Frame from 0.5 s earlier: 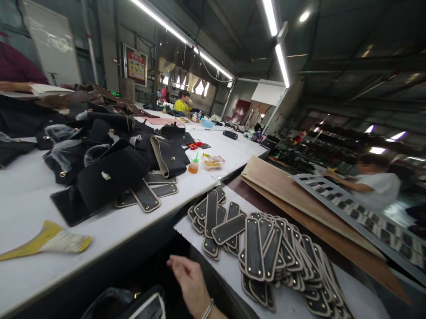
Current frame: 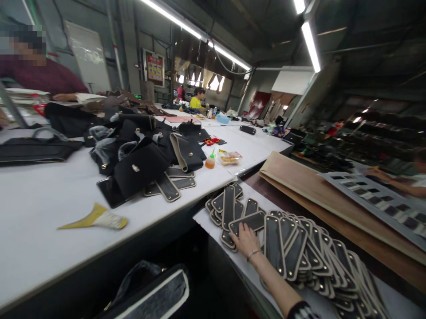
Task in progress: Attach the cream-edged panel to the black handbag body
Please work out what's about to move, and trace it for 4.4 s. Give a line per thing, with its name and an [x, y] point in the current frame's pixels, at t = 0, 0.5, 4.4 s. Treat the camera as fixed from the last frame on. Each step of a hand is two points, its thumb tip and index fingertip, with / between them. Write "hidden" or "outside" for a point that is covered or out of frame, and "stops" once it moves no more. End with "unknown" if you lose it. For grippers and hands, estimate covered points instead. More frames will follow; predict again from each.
black handbag body: hidden outside [125, 302]
cream-edged black panel: [248, 222] [261, 205] outside
right hand: [234, 234]/[241, 224] [261, 202]/[261, 205] [181, 269]/[191, 286]

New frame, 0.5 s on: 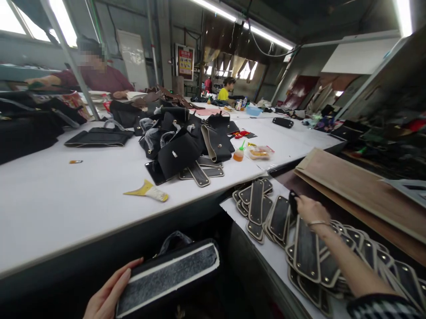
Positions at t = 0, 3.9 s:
black handbag body: [168, 273] [171, 254]
cream-edged black panel: [294, 205] [177, 302]
right hand: [296, 199]/[296, 203] [213, 241]/[221, 257]

